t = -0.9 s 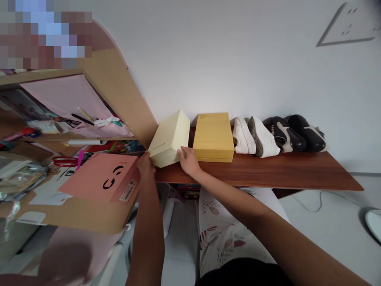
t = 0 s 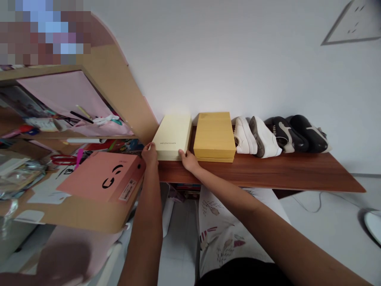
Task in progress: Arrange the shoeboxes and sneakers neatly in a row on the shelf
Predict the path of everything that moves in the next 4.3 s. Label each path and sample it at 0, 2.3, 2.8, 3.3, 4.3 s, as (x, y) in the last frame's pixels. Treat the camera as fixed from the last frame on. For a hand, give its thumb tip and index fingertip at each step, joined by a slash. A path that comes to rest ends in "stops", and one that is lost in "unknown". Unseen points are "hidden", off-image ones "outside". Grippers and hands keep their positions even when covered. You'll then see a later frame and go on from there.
left hand: (153, 143)/(153, 144) (211, 152)/(196, 140) (200, 156)/(202, 153) (199, 150)/(201, 149) (198, 146)/(191, 142)

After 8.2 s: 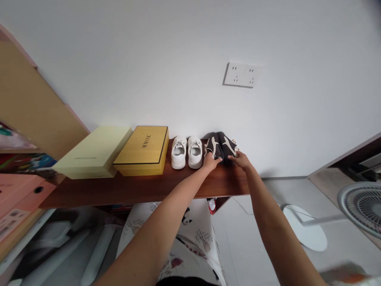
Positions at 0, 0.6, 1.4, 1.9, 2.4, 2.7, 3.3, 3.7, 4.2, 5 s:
yellow shoebox: (143, 149) (143, 149) (143, 149) (143, 149) (143, 149) (145, 152) (144, 139) (145, 155) (148, 151) (147, 150)
left hand: (222, 161)/(215, 155) (220, 161)/(221, 157) (224, 162)/(227, 156) (173, 216)/(178, 217) (115, 212)/(119, 205) (74, 168)/(76, 174) (100, 176)/(103, 172) (103, 180)/(103, 181) (102, 181)/(101, 178) (187, 160)/(186, 154)
right hand: (228, 156)/(231, 155) (229, 161)/(230, 156) (228, 157)/(229, 152) (171, 208)/(172, 206) (134, 216)/(140, 210) (144, 162)/(144, 169) (129, 165)/(129, 161) (133, 184)/(131, 182) (138, 179)/(137, 178) (190, 158)/(198, 155)

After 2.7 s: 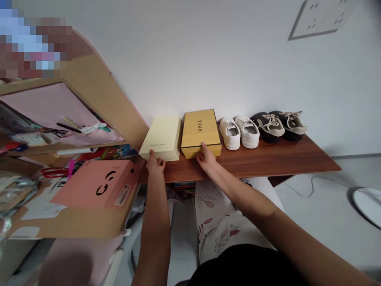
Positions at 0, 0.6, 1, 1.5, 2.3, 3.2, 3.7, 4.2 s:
yellow shoebox: (201, 133) (205, 119) (203, 135) (204, 132) stops
black sneaker with beige laces: (268, 126) (268, 126) (268, 126) (268, 126) (268, 126) (268, 126) (271, 121) (277, 124)
black sneaker with beige laces: (291, 125) (291, 125) (291, 125) (291, 125) (291, 125) (291, 125) (298, 117) (296, 119)
left hand: (151, 151)/(153, 156) (171, 156)/(172, 153) (171, 160)/(170, 161) (172, 161)/(169, 158) (243, 137)/(240, 132) (254, 144)/(244, 134) (281, 123)/(279, 120) (283, 138)/(272, 128)
right hand: (203, 142)/(203, 149) (197, 144)/(196, 140) (198, 162)/(195, 161) (200, 157)/(198, 157) (246, 135)/(253, 131) (284, 142)/(285, 140) (305, 122)/(311, 122) (306, 124)/(309, 127)

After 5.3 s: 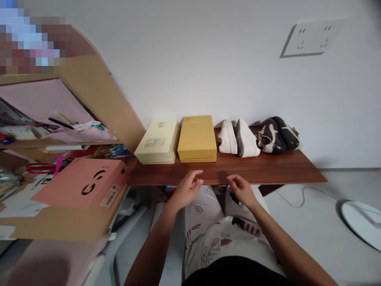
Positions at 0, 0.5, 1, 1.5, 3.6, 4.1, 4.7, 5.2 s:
left hand: (200, 182)/(202, 174) (132, 166)/(133, 165) (119, 150)/(132, 152) (128, 147)/(141, 150) (148, 156)/(150, 155) (136, 157)/(136, 156) (140, 153)/(135, 150) (143, 148)/(137, 145)
right hand: (230, 181)/(228, 181) (167, 173)/(170, 164) (157, 152)/(165, 149) (161, 147)/(173, 146) (155, 145)/(168, 137) (157, 147)/(164, 143) (162, 153)/(168, 155) (164, 149)/(169, 151)

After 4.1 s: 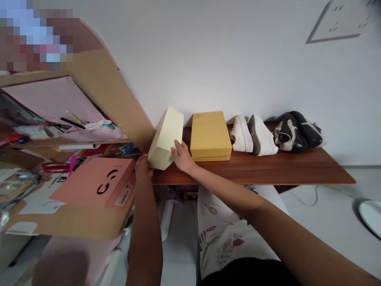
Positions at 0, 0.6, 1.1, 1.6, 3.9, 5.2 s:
left hand: (148, 156)/(147, 154) (151, 151)/(146, 148) (154, 146)/(147, 144) (195, 162)/(189, 154) (195, 155)/(195, 155) (196, 149)/(193, 150)
right hand: (171, 146)/(176, 141) (174, 152)/(179, 153) (176, 148)/(180, 150) (225, 147)/(226, 139) (239, 148)/(233, 141) (234, 153)/(229, 150)

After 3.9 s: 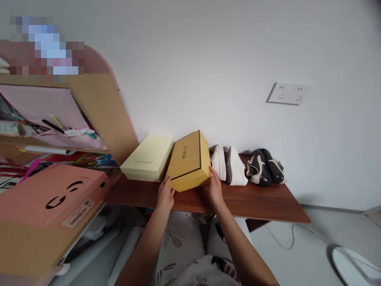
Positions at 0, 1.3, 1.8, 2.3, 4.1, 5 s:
left hand: (171, 176)/(171, 176) (173, 171)/(170, 171) (223, 183)/(213, 173) (230, 176)/(220, 166) (262, 182)/(253, 170) (266, 181)/(265, 176)
right hand: (211, 175)/(209, 168) (207, 180)/(204, 176) (248, 182)/(248, 180) (238, 178)/(241, 173) (274, 169)/(280, 170) (271, 178)/(273, 172)

